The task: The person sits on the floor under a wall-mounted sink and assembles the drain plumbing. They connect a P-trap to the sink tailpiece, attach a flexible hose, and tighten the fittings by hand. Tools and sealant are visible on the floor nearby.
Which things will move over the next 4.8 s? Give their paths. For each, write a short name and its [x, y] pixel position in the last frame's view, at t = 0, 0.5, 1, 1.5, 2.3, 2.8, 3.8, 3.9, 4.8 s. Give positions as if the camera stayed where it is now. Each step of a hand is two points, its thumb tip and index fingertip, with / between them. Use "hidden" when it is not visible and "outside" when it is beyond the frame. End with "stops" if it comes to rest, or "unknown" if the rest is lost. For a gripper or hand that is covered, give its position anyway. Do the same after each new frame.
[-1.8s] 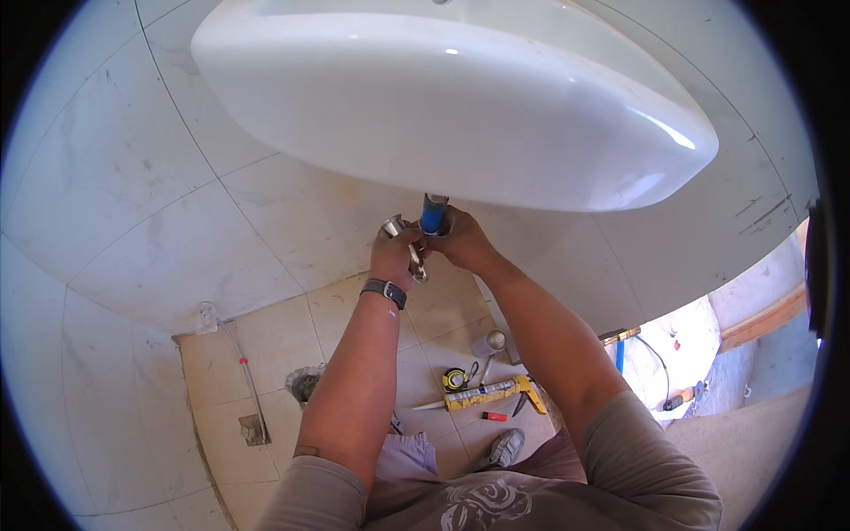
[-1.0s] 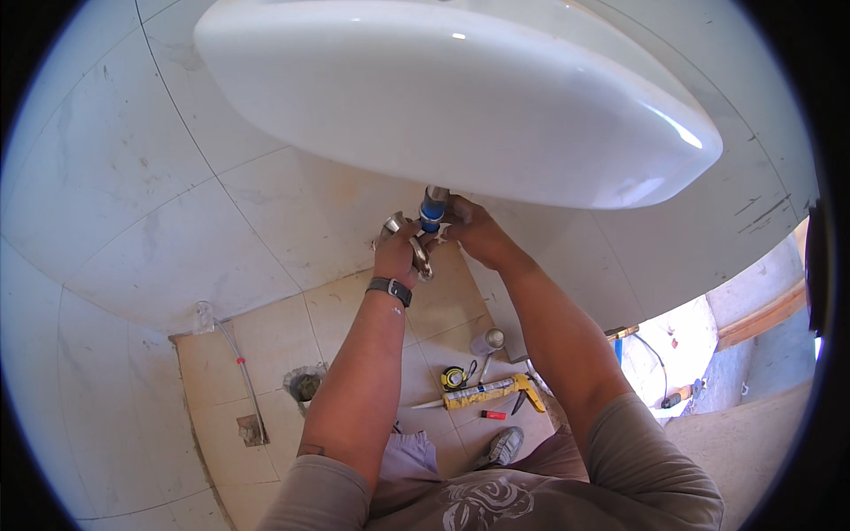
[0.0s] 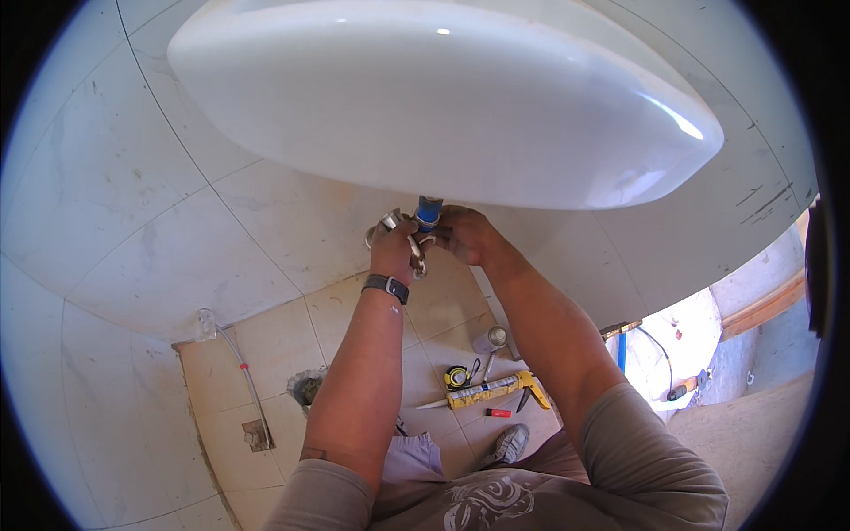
chrome elbow pipe with flange: [390, 220] [389, 222] [393, 223] [394, 220] [397, 220] [399, 218] [398, 215] [397, 214] [390, 240]
left hand: [412, 224]/[408, 215] [410, 225]/[405, 219] [417, 229]/[414, 225] [415, 228]/[414, 226] [416, 228]/[416, 225] [418, 226]/[414, 220] [417, 220]/[415, 220] [416, 218]/[416, 219] [438, 274]/[431, 268]
right hand: [435, 214]/[425, 212] [439, 221]/[429, 217] [437, 224]/[428, 220] [437, 224]/[431, 225] [437, 225]/[431, 225] [437, 225]/[432, 227] [437, 224]/[432, 226] [437, 221]/[433, 225] [438, 279]/[436, 269]

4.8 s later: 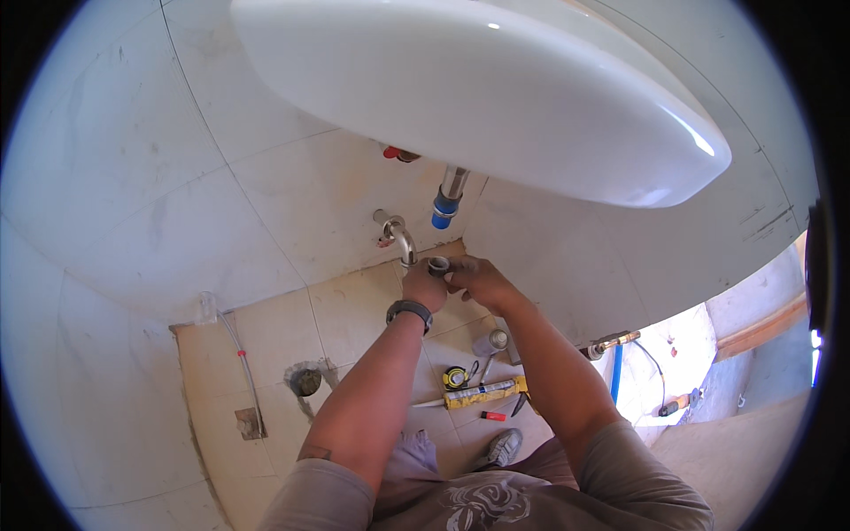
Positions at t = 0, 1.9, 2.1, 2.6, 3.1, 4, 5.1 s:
chrome P-trap U-bend: [433, 269] [432, 249] [432, 241] [433, 236] [433, 235] [448, 376] [486, 454]
chrome elbow pipe with flange: [401, 236] [421, 180] [422, 177] [423, 172] [420, 173] [441, 325] [529, 372]
left hand: [446, 273]/[439, 267] [439, 251]/[424, 233] [438, 243]/[426, 228] [446, 243]/[438, 234] [436, 244]/[432, 236] [468, 384]/[459, 390] [495, 443]/[494, 439]
right hand: [447, 278]/[445, 268] [430, 239]/[447, 233] [430, 236]/[447, 231] [432, 241]/[445, 228] [423, 244]/[435, 229] [438, 355]/[443, 345] [535, 398]/[515, 392]

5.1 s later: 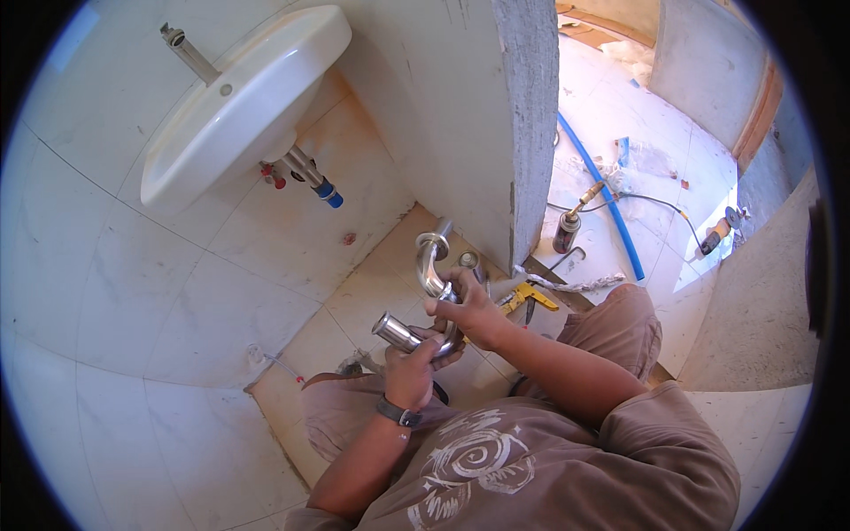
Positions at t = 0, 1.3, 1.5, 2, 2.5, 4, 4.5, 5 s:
chrome P-trap U-bend: [432, 350] [428, 339] [433, 340] [448, 340] [454, 335] [372, 271] [364, 223] [353, 208]
chrome elbow pipe with flange: [428, 265] [429, 273] [440, 283] [459, 291] [465, 298] [480, 299] [487, 303] [480, 308]
left hand: [434, 337]/[436, 336] [437, 337]/[434, 338] [441, 341]/[435, 345] [457, 347]/[446, 341] [463, 347]/[450, 343] [372, 260]/[369, 261] [376, 223]/[366, 225] [366, 209]/[357, 211]
right hand: [440, 283]/[437, 289] [435, 308]/[441, 285] [444, 323]/[453, 297] [458, 326]/[467, 311] [467, 331]/[470, 305] [502, 324]/[484, 324] [498, 323]/[485, 302] [414, 251]/[408, 233]

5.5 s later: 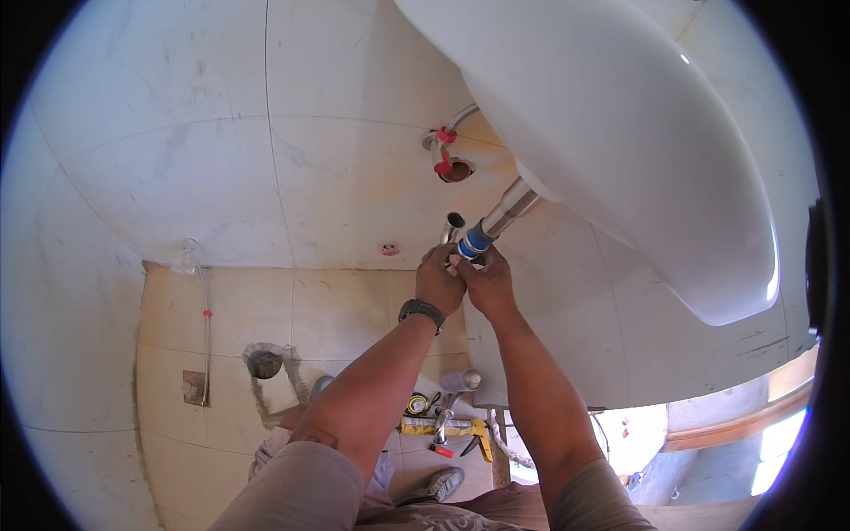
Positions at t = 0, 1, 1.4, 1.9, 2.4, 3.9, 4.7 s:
left hand: [455, 263]/[450, 244] [455, 245]/[461, 249] [456, 246]/[465, 248] [458, 242]/[466, 246] [458, 246]/[462, 248] [459, 245]/[467, 249] [461, 244]/[470, 248]
right hand: [454, 257]/[466, 241] [476, 250]/[481, 228] [469, 249]/[481, 233] [460, 246]/[462, 233] [457, 236]/[466, 231] [463, 244]/[472, 216] [464, 243]/[466, 226]

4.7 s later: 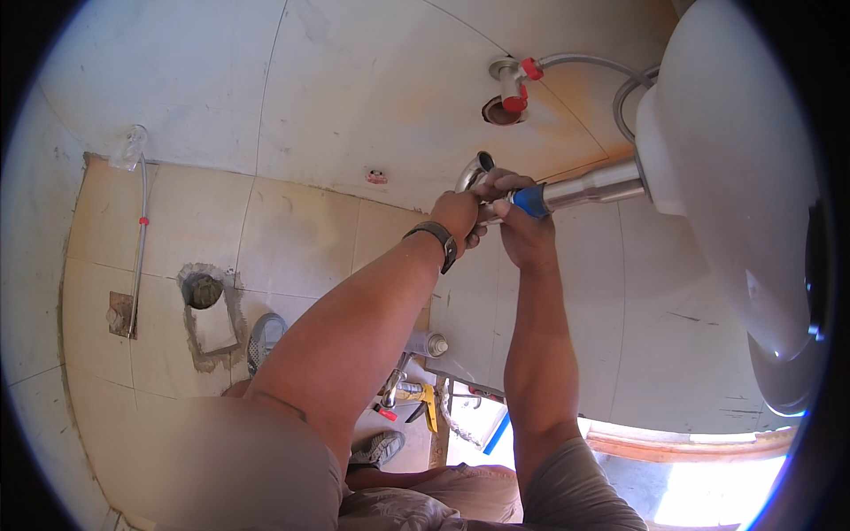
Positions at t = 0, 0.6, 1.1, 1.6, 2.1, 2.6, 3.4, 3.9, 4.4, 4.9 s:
right hand: [500, 201]/[503, 181] [497, 198]/[499, 185] [499, 185]/[504, 181] [495, 180]/[511, 180] [494, 185]/[499, 186] [496, 199]/[500, 186] [495, 187]/[499, 185] [494, 206]/[501, 182] [502, 196]/[503, 183] [501, 187]/[507, 187]

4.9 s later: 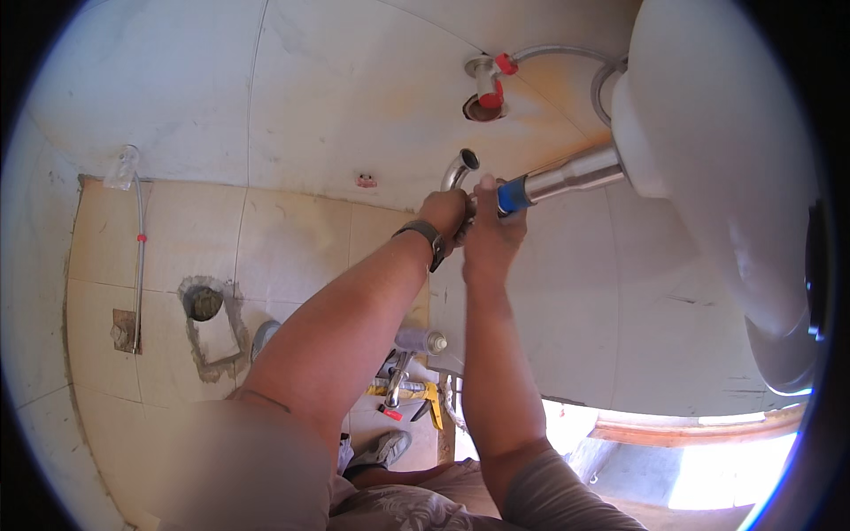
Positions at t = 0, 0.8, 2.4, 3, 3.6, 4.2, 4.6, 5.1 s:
right hand: [485, 183]/[493, 182] [497, 205]/[502, 183] [482, 195]/[491, 181] [474, 200]/[486, 181] [479, 188]/[486, 180] [472, 188]/[484, 180] [473, 186]/[483, 183] [474, 204]/[480, 179]

